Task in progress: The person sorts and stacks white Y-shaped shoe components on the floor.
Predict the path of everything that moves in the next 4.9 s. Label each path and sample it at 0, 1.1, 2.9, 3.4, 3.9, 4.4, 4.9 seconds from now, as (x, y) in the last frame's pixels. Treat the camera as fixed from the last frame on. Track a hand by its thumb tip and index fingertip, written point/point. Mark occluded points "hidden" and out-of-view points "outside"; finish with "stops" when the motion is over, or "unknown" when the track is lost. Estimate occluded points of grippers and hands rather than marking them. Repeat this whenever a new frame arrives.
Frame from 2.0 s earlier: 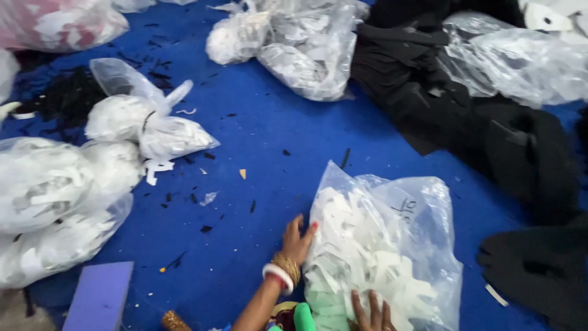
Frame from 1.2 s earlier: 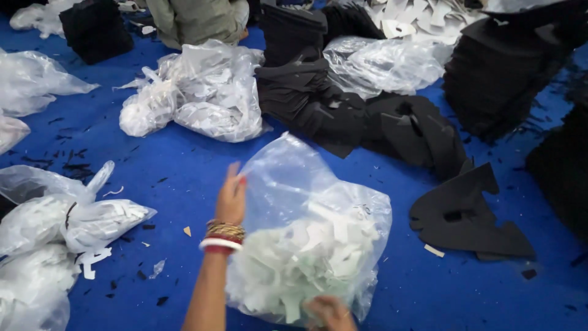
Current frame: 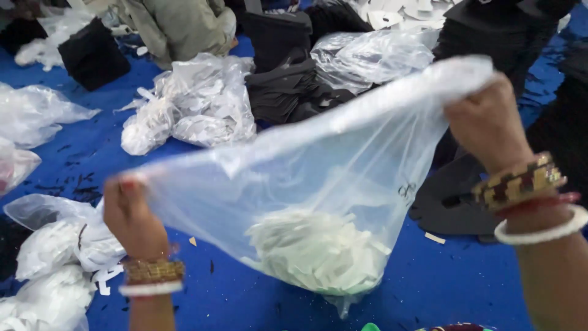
clear plastic bag of white pieces: (322, 193) (301, 164) (308, 146) (308, 146) (308, 146) (308, 146) (317, 149)
stack of white Y-shaped pieces: hidden hidden hidden (359, 284) (363, 291) (367, 298) (372, 307)
left hand: (128, 180)/(140, 189) (308, 247)/(285, 228) unknown
right hand: (433, 88)/(430, 81) (354, 257)/(356, 240) unknown

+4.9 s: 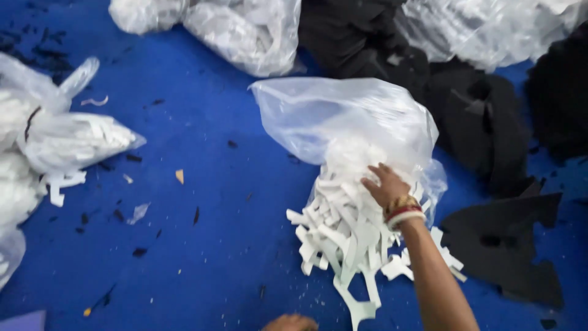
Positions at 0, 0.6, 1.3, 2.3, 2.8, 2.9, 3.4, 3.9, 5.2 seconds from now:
clear plastic bag of white pieces: (358, 133) (348, 154) stops
stack of white Y-shaped pieces: (358, 306) (345, 301) (313, 304) (290, 308) (288, 301) (288, 304) (284, 311) (289, 311) (296, 303)
white Y-shaped piece: hidden hidden hidden (355, 289) (358, 286) (358, 299) (446, 316) outside outside
white Y-shaped piece: (434, 266) (434, 266) (434, 266) (434, 266) (434, 266) (434, 266) (434, 266) (427, 271) (305, 306)
left hand: outside/(313, 326) outside (312, 301)/(325, 287) (291, 298)/(304, 301) (289, 294)/(303, 297) (288, 295)/(302, 298) (284, 291)/(304, 310) (288, 292)/(309, 311) (298, 299)/(313, 294)
right hand: (363, 181)/(370, 167) (355, 303)/(362, 298) (313, 321)/(316, 317) (374, 322)/(380, 298) (354, 291)/(354, 283) (364, 292)/(360, 285) (455, 304)/(456, 294) (432, 285)/(430, 269) (310, 307)/(312, 300)

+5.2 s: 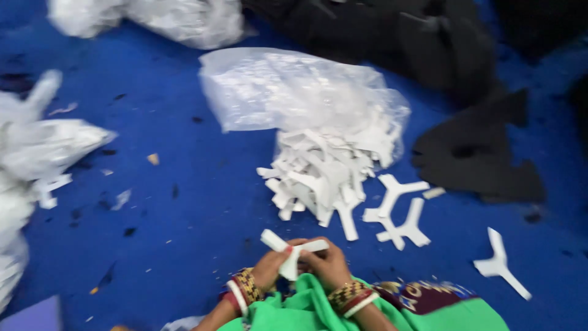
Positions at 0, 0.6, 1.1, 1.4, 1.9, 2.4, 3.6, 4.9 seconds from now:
stack of white Y-shaped pieces: (293, 253) (285, 248) (281, 243) (282, 244) (277, 244) (279, 246) (278, 244) (286, 246)
white Y-shaped piece: (384, 218) (384, 218) (383, 211) (378, 218) (393, 224) (497, 271) (517, 264) (517, 264)
white Y-shaped piece: (409, 228) (414, 231) (496, 274) stops
left hand: (290, 247)/(305, 242) (282, 240)/(294, 243) (276, 235)/(289, 238) (276, 235)/(290, 238) (272, 235)/(287, 235) (274, 238)/(289, 237) (274, 236)/(288, 235) (286, 242)/(291, 239)
right hand: (304, 252)/(305, 246) (393, 246)/(397, 232) (380, 235)/(380, 231) (382, 226)/(388, 220) (402, 229)/(405, 226) (499, 275)/(524, 292) (427, 226)/(430, 236) (351, 197)/(341, 172)

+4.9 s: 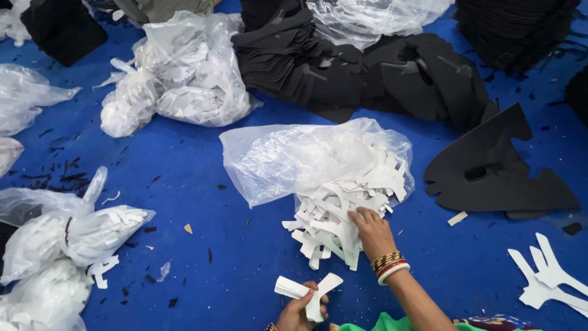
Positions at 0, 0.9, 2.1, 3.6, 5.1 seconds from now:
white Y-shaped piece: (352, 230) (362, 246) (543, 267) stops
white Y-shaped piece: hidden hidden hidden (392, 245) (481, 291)
left hand: (311, 291)/(315, 286) (309, 289)/(318, 279) (309, 282)/(318, 273) (308, 278)/(321, 279) (306, 276)/(321, 276)
right hand: (365, 233)/(349, 210) (370, 257)/(370, 254) (353, 245)/(346, 222) (394, 254)/(392, 240) (476, 289)/(495, 285)

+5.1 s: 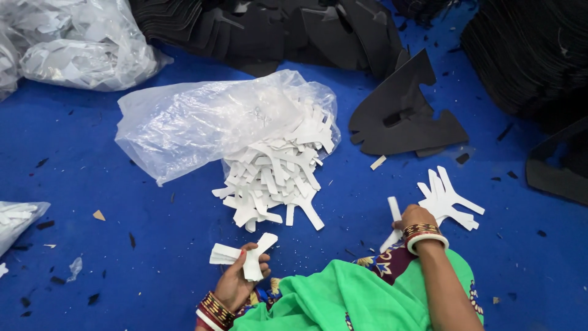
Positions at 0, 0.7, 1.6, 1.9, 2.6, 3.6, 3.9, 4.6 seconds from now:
white Y-shaped piece: (397, 227) (348, 223) (440, 202) stops
white Y-shaped piece: (304, 200) (304, 200) (299, 199) (303, 224) (306, 230) (303, 229) (310, 216) (365, 186)
left hand: (241, 250)/(256, 246) (242, 249)/(258, 246) (247, 253)/(255, 249) (247, 252)/(255, 253) (244, 252)/(254, 247) (248, 258)/(255, 251) stops
right hand: (393, 226)/(407, 220) (350, 231)/(357, 218) (299, 215)/(299, 205) (300, 236)/(310, 226) (315, 231)/(322, 228) (308, 241)/(312, 223) (316, 225)/(319, 220) (368, 199)/(366, 198)

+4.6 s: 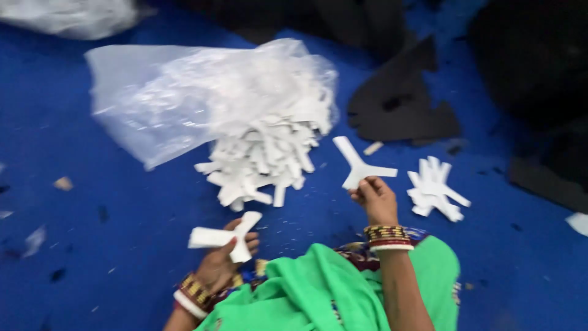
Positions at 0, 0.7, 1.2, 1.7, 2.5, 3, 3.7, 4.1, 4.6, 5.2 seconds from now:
stack of white Y-shaped pieces: (233, 239) (221, 243) (223, 242) (227, 243) (214, 243) (211, 244) (213, 243) (214, 243) (215, 243) (214, 233)
white Y-shaped piece: (360, 170) (440, 189) (437, 185) (435, 186) (430, 187) stops
white Y-shaped piece: hidden hidden hidden hidden hidden (277, 193) (280, 195) (312, 191) (324, 186) (264, 218)
left hand: (236, 237)/(243, 221) (228, 244)/(231, 228) (230, 243)/(234, 227) (236, 244)/(238, 227) (213, 235)/(221, 242) (212, 234)/(219, 237) (214, 234)/(222, 232) (217, 234)/(224, 233) (217, 235)/(224, 233) (241, 214)/(245, 210)
right hand: (362, 183)/(360, 182) (451, 195)/(453, 194) (445, 187)/(453, 190) unknown

